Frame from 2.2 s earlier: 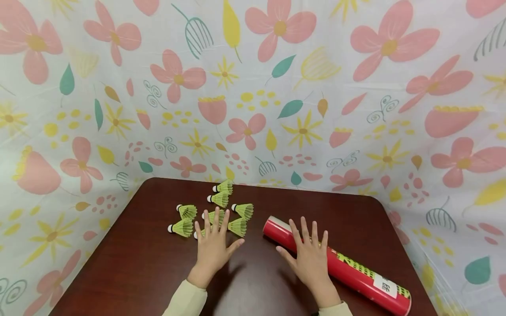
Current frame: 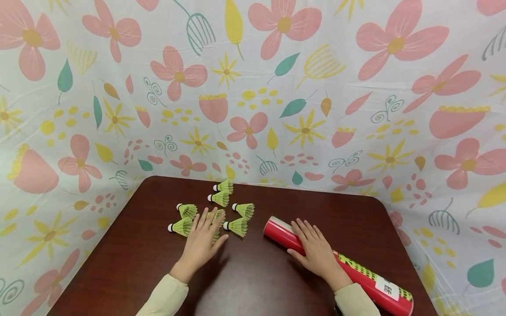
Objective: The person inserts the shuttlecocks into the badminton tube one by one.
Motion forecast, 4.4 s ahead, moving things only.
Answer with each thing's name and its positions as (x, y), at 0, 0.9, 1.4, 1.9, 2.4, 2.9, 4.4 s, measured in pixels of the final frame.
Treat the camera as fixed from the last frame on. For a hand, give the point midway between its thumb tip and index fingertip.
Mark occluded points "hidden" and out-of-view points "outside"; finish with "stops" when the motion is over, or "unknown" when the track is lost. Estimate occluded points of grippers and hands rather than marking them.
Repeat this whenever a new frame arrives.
red shuttlecock tube: (338, 265) (338, 264) (338, 263) (337, 258) stops
left hand: (234, 225) (227, 229) (224, 229) (219, 228) (212, 230) (215, 233) (215, 237)

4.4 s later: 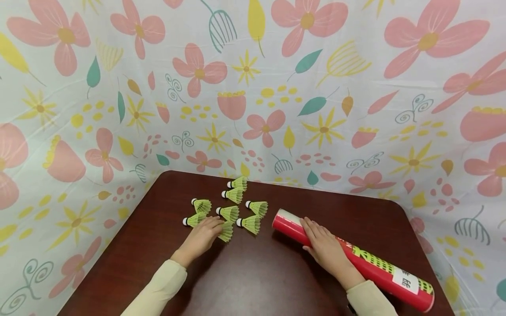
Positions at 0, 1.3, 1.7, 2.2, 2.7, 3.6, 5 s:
red shuttlecock tube: (352, 260) (350, 259) (348, 256) (344, 254) (341, 253) (336, 252) (333, 252)
yellow shuttlecock: (225, 231) (231, 218) (234, 209) (240, 206) (246, 206) (260, 214) hidden
left hand: (229, 234) (236, 225) (239, 214) (241, 204) (244, 205) (262, 216) (265, 225)
right hand: (310, 236) (310, 234) (308, 233) (306, 232) (303, 232) (299, 232) (296, 235)

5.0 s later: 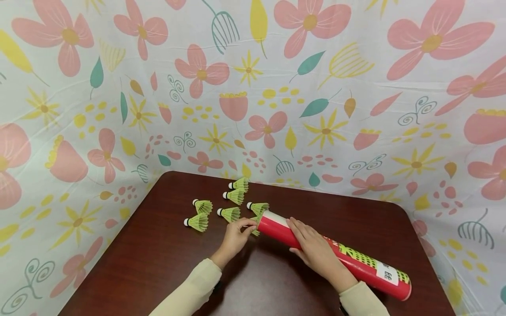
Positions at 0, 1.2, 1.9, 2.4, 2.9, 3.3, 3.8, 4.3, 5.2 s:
yellow shuttlecock: (198, 222) (198, 222) (198, 222) (198, 222) (199, 219) (203, 217) (208, 212) (217, 206) (247, 215)
left hand: (266, 227) (255, 222) (225, 221) (212, 230) (211, 232) (211, 230) (211, 223) (219, 213) (245, 221)

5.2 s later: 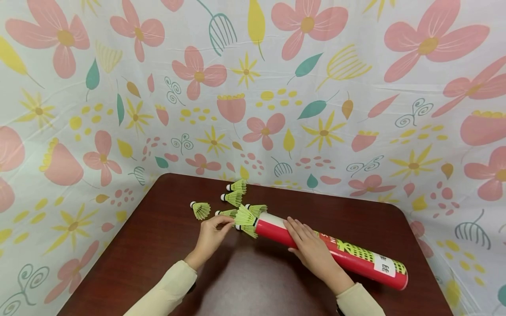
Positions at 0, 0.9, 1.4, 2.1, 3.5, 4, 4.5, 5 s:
yellow shuttlecock: (201, 210) (201, 210) (201, 210) (201, 210) (202, 210) (210, 209) (226, 214) (240, 222)
left hand: (243, 223) (256, 230) (256, 230) (216, 206) (204, 204) (211, 200) (225, 206) (239, 217)

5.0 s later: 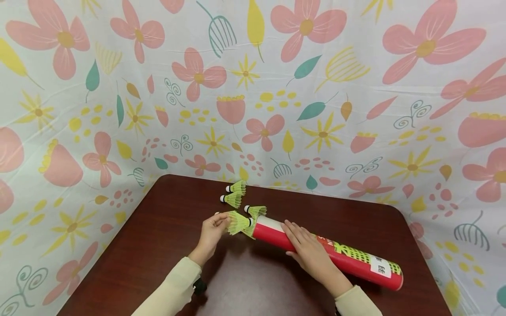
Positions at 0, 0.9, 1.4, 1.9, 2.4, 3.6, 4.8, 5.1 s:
yellow shuttlecock: (240, 223) (246, 228) (246, 229) (247, 231) hidden hidden hidden hidden
yellow shuttlecock: (227, 217) (227, 217) (227, 217) (227, 217) (227, 217) (228, 217) (214, 220) (217, 219)
left hand: (239, 218) (251, 223) (254, 223) (259, 224) (258, 222) (234, 213) (216, 212) (218, 213)

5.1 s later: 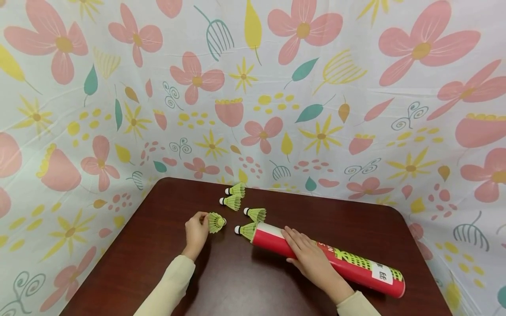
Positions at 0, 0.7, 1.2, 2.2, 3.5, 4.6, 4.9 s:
yellow shuttlecock: (216, 222) (232, 227) (240, 228) (248, 232) (251, 233) hidden hidden
left hand: (217, 215) (232, 220) (238, 221) (254, 225) (263, 229) (258, 226) (259, 231)

